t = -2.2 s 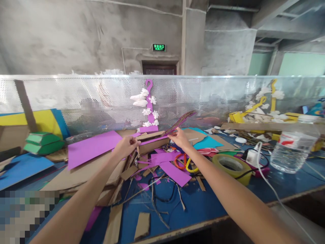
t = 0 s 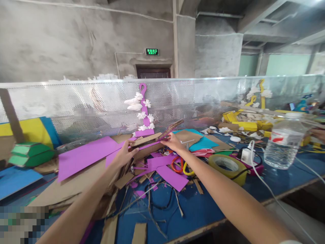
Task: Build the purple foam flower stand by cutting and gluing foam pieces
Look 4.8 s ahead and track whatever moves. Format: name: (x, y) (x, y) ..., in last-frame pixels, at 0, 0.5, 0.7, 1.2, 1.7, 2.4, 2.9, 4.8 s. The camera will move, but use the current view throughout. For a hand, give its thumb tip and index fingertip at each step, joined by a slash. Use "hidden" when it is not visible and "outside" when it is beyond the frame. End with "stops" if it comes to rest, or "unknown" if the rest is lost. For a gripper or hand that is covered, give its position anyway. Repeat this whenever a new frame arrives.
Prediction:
right hand: (161, 142)/(165, 136) (160, 140)/(162, 137) (159, 139)/(158, 136) (159, 137)/(156, 136) (160, 137)/(158, 141) (160, 138)/(158, 141) (162, 134)/(159, 138) (158, 141)/(159, 136)

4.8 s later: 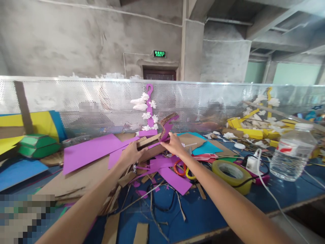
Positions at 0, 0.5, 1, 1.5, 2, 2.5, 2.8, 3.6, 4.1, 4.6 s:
left hand: (148, 148)/(142, 145) (144, 149)/(142, 143) (141, 151)/(142, 143) (141, 152)/(142, 142) (140, 152)/(142, 142) (140, 151)/(141, 143) (143, 145)/(143, 143) (143, 144)/(144, 142) (143, 143)/(145, 141) (140, 141)/(142, 141)
right hand: (162, 142)/(163, 137) (170, 138)/(164, 134) (170, 139)/(166, 135) (169, 139)/(165, 135) (169, 137)/(165, 135) (172, 136)/(169, 137) (175, 133)/(176, 137) (174, 135)/(177, 139) (176, 138)/(172, 137) (168, 152)/(158, 146)

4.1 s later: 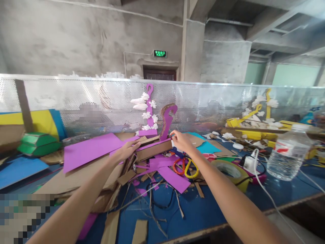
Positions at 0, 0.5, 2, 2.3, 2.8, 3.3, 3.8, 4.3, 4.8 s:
cardboard stand with purple foam hook: (154, 146) (153, 146) (151, 147) (154, 146) (153, 146) (153, 144) (154, 142) (153, 138) (155, 135)
left hand: (143, 142)/(145, 140) (139, 140)/(142, 140) (139, 140)/(142, 140) (138, 140)/(141, 141) (128, 134)/(130, 137) (122, 131)/(124, 136) (146, 146)/(144, 136) (145, 145)/(143, 134) (148, 147)/(148, 135)
right hand: (175, 138)/(171, 136) (167, 151)/(158, 145) (157, 145)/(157, 145) (164, 137)/(168, 140) (162, 138)/(165, 135) (163, 136)/(164, 134) (165, 134)/(165, 131) (165, 132)/(163, 124) (170, 129)/(170, 121)

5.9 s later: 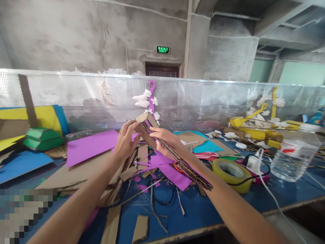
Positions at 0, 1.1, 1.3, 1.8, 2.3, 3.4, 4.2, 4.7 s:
cardboard stand with purple foam hook: (149, 131) (155, 139) (152, 138) (151, 140) (149, 134) (147, 135) (147, 136) (147, 139)
left hand: (141, 135)/(141, 122) (145, 148)/(142, 132) (143, 146)/(139, 134) (141, 146)/(139, 135) (138, 139)/(134, 126) (139, 143)/(133, 128) (138, 139)/(135, 129) (134, 135)/(135, 130)
right hand: (158, 145)/(148, 137) (171, 124)/(169, 118) (176, 125)/(175, 121) (170, 134)/(171, 134) (168, 135)/(170, 134) (168, 139)/(171, 138) (168, 138)/(170, 136) (168, 139)/(161, 137)

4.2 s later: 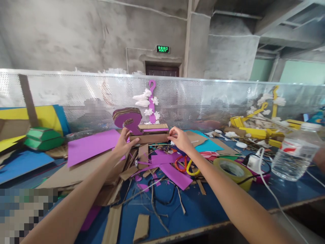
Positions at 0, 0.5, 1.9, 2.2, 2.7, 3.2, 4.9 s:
purple foam rectangle strip: (166, 159) (166, 159) (166, 159) (166, 159) (166, 159) (166, 159) (167, 149)
left hand: (139, 138)/(135, 128) (134, 134)/(135, 129) (135, 133)/(136, 131) (140, 139)/(137, 128) (139, 136)/(134, 133) (138, 138)/(134, 135) (136, 135)/(135, 136)
right hand: (168, 137)/(170, 135) (168, 138)/(161, 136) (169, 137)/(162, 132) (170, 135)/(165, 130) (169, 137)/(167, 134) (167, 164)/(165, 156) (163, 142)/(163, 143)

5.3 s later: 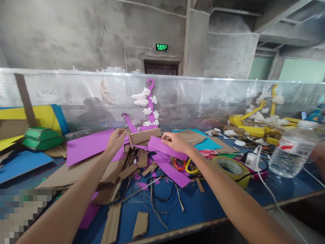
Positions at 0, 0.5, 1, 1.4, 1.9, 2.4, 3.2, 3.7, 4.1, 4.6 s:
left hand: (127, 132)/(128, 132) (151, 147)/(151, 143) (145, 151)/(145, 152) (145, 151)/(147, 148) (149, 148)/(151, 149) (146, 147)/(146, 149) (150, 148)/(148, 153) (149, 152)/(148, 154) (149, 149)/(149, 151) (144, 146)/(149, 142)
right hand: (161, 141)/(163, 143) (161, 140)/(162, 142) (167, 136)/(168, 139) (167, 137)/(168, 139) (162, 142)/(162, 144) (165, 139)/(166, 141) (160, 141)/(161, 143) stops

